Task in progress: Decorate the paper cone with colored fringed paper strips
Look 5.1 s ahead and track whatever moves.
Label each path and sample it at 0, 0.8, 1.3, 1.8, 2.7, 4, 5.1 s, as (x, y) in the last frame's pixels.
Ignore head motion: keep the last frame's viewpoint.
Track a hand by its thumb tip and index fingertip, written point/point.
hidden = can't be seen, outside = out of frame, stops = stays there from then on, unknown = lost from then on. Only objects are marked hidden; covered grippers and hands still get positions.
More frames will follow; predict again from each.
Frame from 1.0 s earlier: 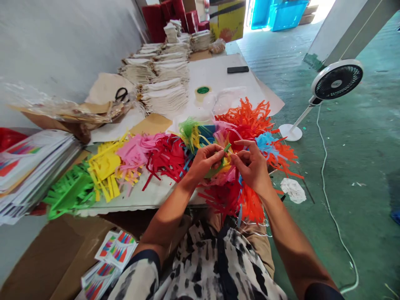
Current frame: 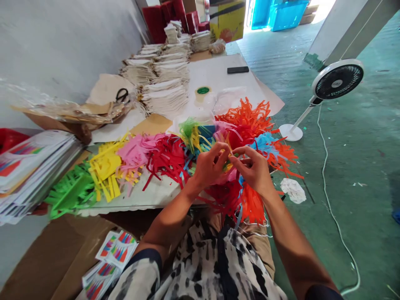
multicolored fringed paper cone: (227, 183) (228, 184) (235, 190) (235, 190) (224, 185) (224, 179) (222, 179)
orange fringed paper strip: (279, 155) (279, 155) (279, 155) (278, 153) (246, 145) (222, 150) (234, 154)
light blue fringed paper strip: (264, 143) (264, 143) (264, 143) (264, 143) (257, 140) (222, 129) (219, 132)
left hand: (231, 153)/(229, 153) (244, 159)/(246, 161) (253, 154)/(268, 155) (255, 159)/(255, 165) (241, 122)/(234, 122) (220, 144)/(222, 136) (228, 152)/(228, 147)
right hand: (229, 158)/(231, 155) (240, 170)/(237, 173) (239, 172)/(235, 174) (240, 173)/(236, 175) (234, 170)/(231, 173) (236, 151)/(235, 155) (229, 150)/(228, 150)

